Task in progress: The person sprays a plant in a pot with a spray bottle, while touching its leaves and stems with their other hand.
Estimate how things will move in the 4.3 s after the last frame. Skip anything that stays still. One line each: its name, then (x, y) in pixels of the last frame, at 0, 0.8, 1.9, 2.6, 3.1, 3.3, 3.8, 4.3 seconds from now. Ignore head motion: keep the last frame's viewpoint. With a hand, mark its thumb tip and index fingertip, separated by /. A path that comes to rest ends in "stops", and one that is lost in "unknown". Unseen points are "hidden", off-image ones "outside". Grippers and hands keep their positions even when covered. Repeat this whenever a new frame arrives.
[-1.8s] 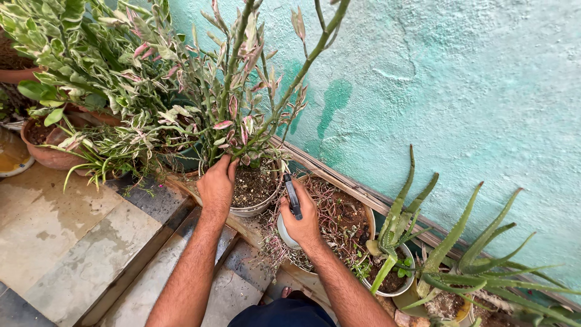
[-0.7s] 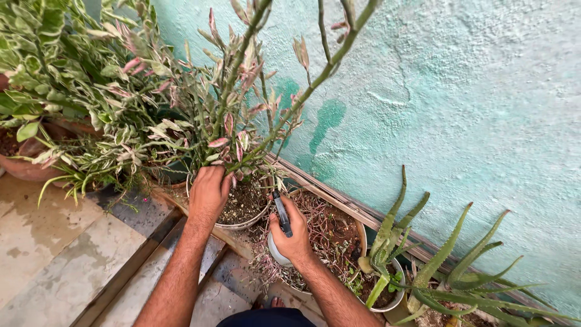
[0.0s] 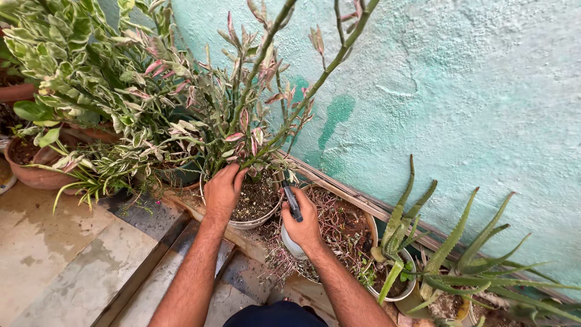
translucent white spray bottle with black nozzle: (291, 230) (290, 231) (284, 212) (285, 214) (285, 218) stops
left hand: (245, 171)/(237, 170) (222, 161)/(215, 166) (213, 157)/(208, 163) stops
right hand: (285, 205)/(287, 190) (284, 204)/(285, 189) (263, 174)/(267, 164) (261, 179)/(266, 176) (258, 179)/(266, 166) (260, 181)/(265, 171) (261, 182)/(266, 174) (260, 185)/(265, 177)

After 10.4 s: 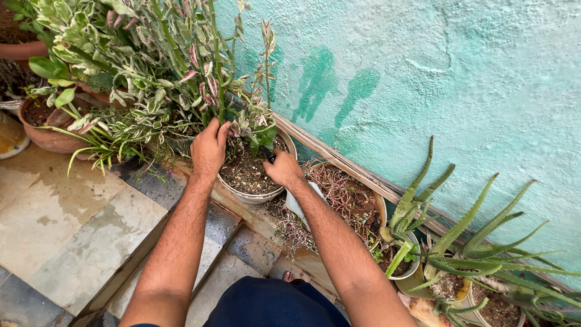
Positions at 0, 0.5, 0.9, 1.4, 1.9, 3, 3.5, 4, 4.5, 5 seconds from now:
translucent white spray bottle with black nozzle: (293, 198) (294, 199) (300, 202) (319, 212) (312, 213) (312, 216) stops
right hand: (268, 164)/(274, 154) (269, 165)/(274, 155) (281, 161)/(285, 151) (305, 167)/(301, 161) (293, 172)/(296, 164) (298, 177)/(301, 166) stops

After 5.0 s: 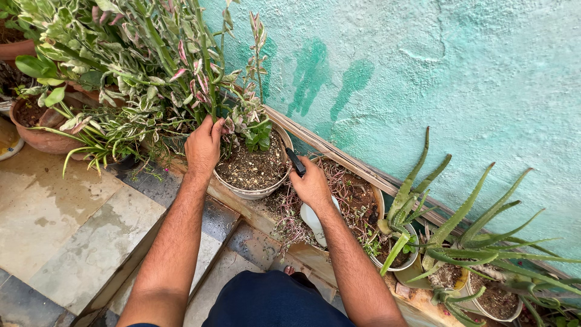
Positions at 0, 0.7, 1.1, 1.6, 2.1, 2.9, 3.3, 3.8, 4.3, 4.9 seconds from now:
right hand: (294, 173)/(298, 161) (291, 178)/(293, 165) (291, 179)/(292, 167) (291, 179)/(293, 167) (290, 179)/(292, 168) (290, 178)/(292, 166) (282, 176)/(285, 167) (281, 176)/(285, 165) (288, 175)/(292, 164) (285, 172)/(288, 164)

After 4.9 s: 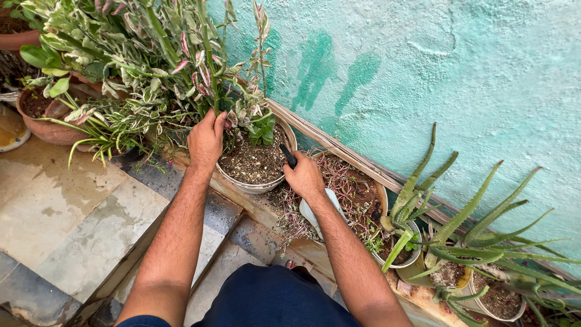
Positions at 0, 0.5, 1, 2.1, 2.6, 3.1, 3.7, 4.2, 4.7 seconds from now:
right hand: (289, 167)/(292, 159) (288, 169)/(293, 157) (290, 169)/(294, 158) (295, 168)/(299, 158) (296, 169)/(299, 158) (296, 169)/(299, 157) (295, 171)/(299, 160) (290, 173)/(293, 158) (288, 186)/(285, 168)

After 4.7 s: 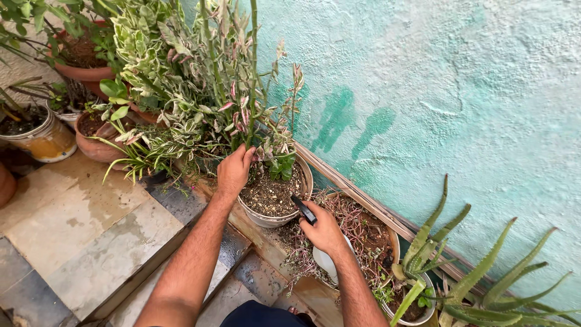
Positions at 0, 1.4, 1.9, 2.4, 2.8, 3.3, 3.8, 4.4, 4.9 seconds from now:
translucent white spray bottle with black nozzle: (324, 253) (335, 255) stops
right hand: (302, 220)/(301, 203) (325, 234)/(318, 217) stops

